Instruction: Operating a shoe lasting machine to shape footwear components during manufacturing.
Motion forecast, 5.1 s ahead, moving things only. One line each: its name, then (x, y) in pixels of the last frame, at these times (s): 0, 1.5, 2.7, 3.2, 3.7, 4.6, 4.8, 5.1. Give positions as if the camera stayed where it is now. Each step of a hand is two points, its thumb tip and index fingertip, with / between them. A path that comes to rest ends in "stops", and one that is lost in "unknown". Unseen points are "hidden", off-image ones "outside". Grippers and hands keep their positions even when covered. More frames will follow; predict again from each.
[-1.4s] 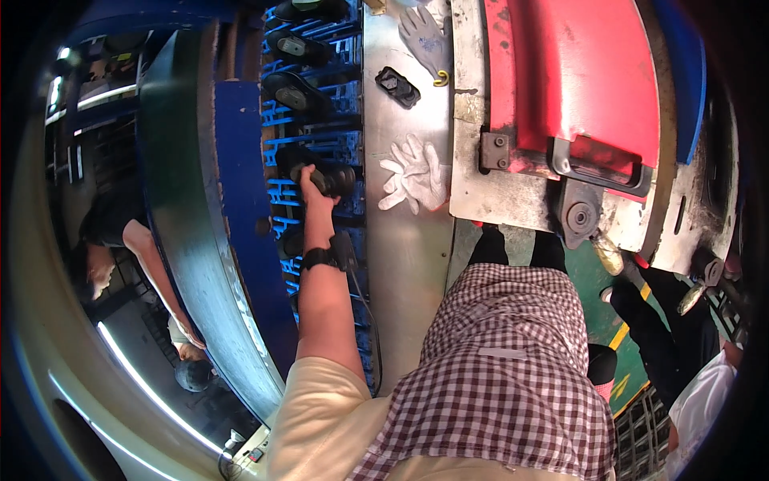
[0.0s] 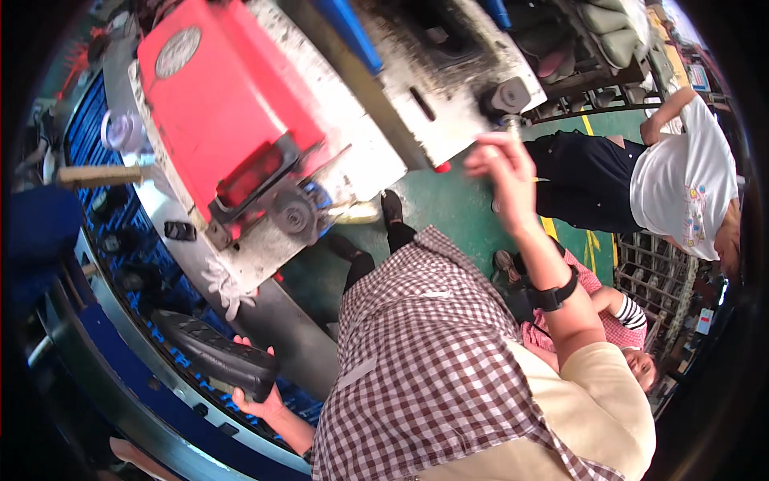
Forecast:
black shoe on a green last: (216, 352) outside hidden hidden hidden hidden hidden hidden
brass-handled locking lever: (511, 132) (511, 132) (529, 106) stops
right hand: (486, 153)/(477, 142) (408, 41)/(408, 7) (521, 106)/(501, 101) (454, 296)/(433, 298) (586, 211)/(590, 238) (504, 230)/(500, 226) (455, 302)/(440, 308) (450, 309)/(435, 312)

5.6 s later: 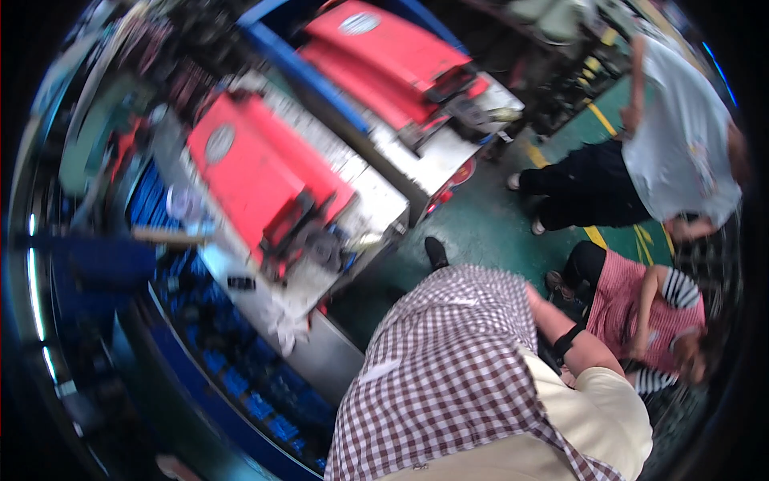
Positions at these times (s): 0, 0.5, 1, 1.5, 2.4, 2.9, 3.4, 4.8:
brass-handled locking lever: (363, 240) (363, 240) (363, 240) (363, 240) (363, 240) (363, 240) (351, 239) (332, 292)
left hand: (362, 359)/(365, 353) (274, 270)/(259, 250) (297, 210)/(284, 199) (303, 210)/(293, 206) (309, 193)/(296, 186) (301, 207)/(292, 203) (302, 207)/(290, 205) unknown
right hand: (508, 278)/(491, 286) (548, 169)/(579, 150) (517, 253)/(517, 247) (468, 293)/(466, 288) (505, 222)/(493, 226) (402, 219)/(408, 220) (340, 247)/(344, 220) (269, 214)/(266, 173)

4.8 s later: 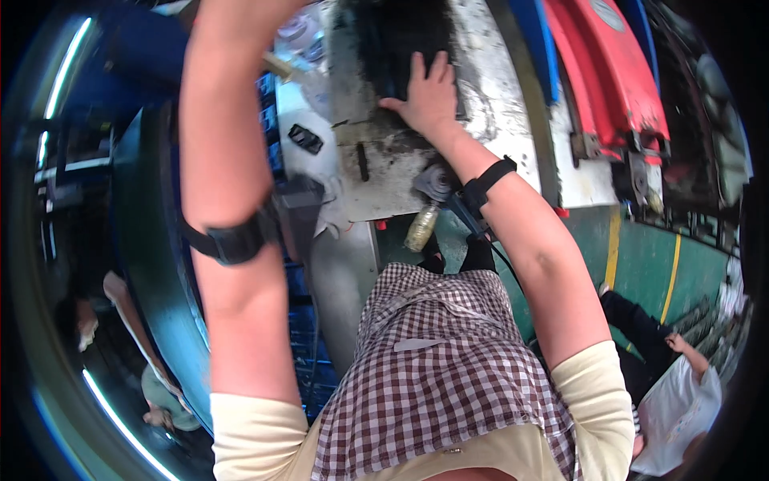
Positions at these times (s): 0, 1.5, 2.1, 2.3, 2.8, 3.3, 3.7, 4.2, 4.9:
black shoe on a green last: (406, 54) (270, 305) (261, 327) (261, 327) hidden hidden hidden hidden hidden
black shoe on a green last: hidden hidden (303, 263) (339, 174) (417, 43) (410, 50) hidden hidden hidden
red press lid with black handle: (457, 56) (457, 56) (457, 56) (457, 56) (457, 56) outside (427, 32) (415, 48) (413, 49)
brass-handled locking lever: (422, 227) (422, 227) (422, 227) (422, 227) (422, 227) (422, 227) (422, 227) (441, 233) hidden
right hand: (395, 95)/(425, 54) (528, 201)/(528, 183) (375, 250)/(363, 214) (350, 222)/(357, 157) (399, 65)/(408, 35) (437, 84)/(445, 63) (449, 246)/(445, 234) (436, 222)/(429, 231) (643, 191)/(643, 195)

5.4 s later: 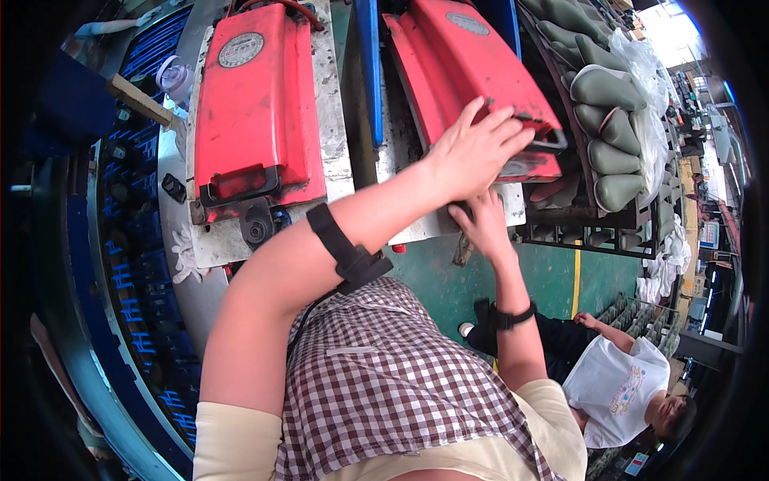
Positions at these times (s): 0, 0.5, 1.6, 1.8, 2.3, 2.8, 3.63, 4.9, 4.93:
black shoe on a green last: hidden (459, 115) (124, 264) (128, 259) (122, 259) (122, 259) hidden hidden hidden
red press lid with black handle: (471, 78) (556, 37) hidden hidden hidden (511, 9) stops
white knit glove with orange cuff: (189, 250) (189, 250) (189, 250) (189, 250) (188, 251) (174, 261) (154, 232) (303, 168) (306, 167)
left hand: (496, 161)/(530, 134) (574, 11)/outside (129, 266)/(134, 269) (131, 258)/(123, 267) (184, 251)/(183, 250) (169, 269)/(178, 254) (202, 249)/(195, 244) (291, 226)/(278, 209) (292, 227)/(282, 209)
right hand: (458, 200)/(468, 182) (465, 121)/(478, 108) (277, 279)/(270, 264) (291, 277)/(287, 264) (252, 282)/(245, 272) (191, 271)/(184, 258) (206, 234)/(192, 213) (364, 96)/(312, 69) (374, 98)/(317, 68)

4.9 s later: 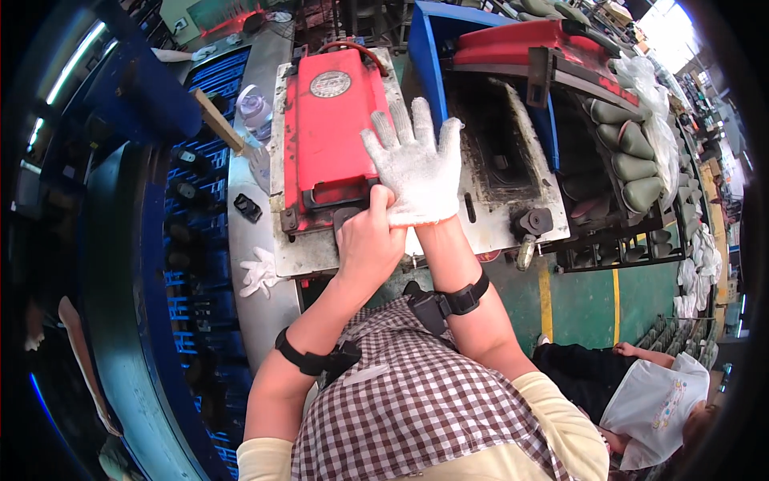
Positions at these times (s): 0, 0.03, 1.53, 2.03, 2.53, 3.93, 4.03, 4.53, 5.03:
brass-handled locking lever: (388, 253) (388, 253) (388, 253) (388, 253) (388, 253) (390, 251) (385, 249) (408, 249) (414, 254)
white knit glove with orange cuff: (260, 273) (260, 273) (263, 271) (269, 268) (259, 251) hidden hidden hidden hidden
left hand: (399, 220)/(392, 204) (400, 221)/(393, 204) (280, 276)/(273, 271) (268, 284)/(268, 279) (255, 266)/(264, 257) (371, 207)/(354, 206) (376, 208)/(357, 209) (197, 349)/(205, 352) (197, 363)/(203, 354)
right hand: (457, 121)/(412, 100) (462, 123)/(417, 100) (388, 224)/(387, 237) (281, 271)/(285, 268) (290, 282)/(285, 276) (379, 251)/(385, 256) (376, 267)/(381, 267) (400, 265)/(396, 252) (404, 269)/(406, 244)

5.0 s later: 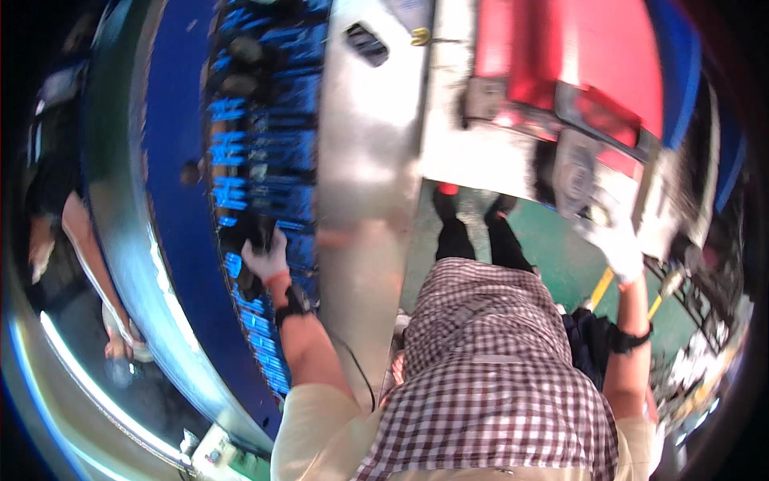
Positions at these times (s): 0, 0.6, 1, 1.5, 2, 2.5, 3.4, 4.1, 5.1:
black shoe on a green last: (250, 233) (684, 185) (710, 152) (706, 146) hidden hidden hidden hidden hidden
red press lid with black handle: (583, 60) (583, 60) (583, 60) (583, 60) (583, 60) (583, 60) (583, 60) (629, 9) hidden
red press lid with black handle: hidden hidden hidden hidden (713, 140) (709, 142) (721, 154) stops
brass-handled locking lever: (597, 216) (642, 244) (683, 275) (683, 275) hidden hidden (594, 215) (521, 226) (521, 226)
brass-handled locking lever: (669, 281) (669, 281) (669, 281) (669, 281) (673, 282) (689, 275) (693, 280) stops
left hand: (245, 241)/(253, 227) (635, 263)/(627, 197) unknown
right hand: (579, 228)/(589, 194) (679, 294)/(692, 207) (705, 164)/(719, 149) (695, 165)/(715, 150) (655, 283)/(644, 272) (684, 281)/(678, 282) (562, 198)/(560, 199) (593, 169)/(584, 159) (529, 168)/(543, 111)

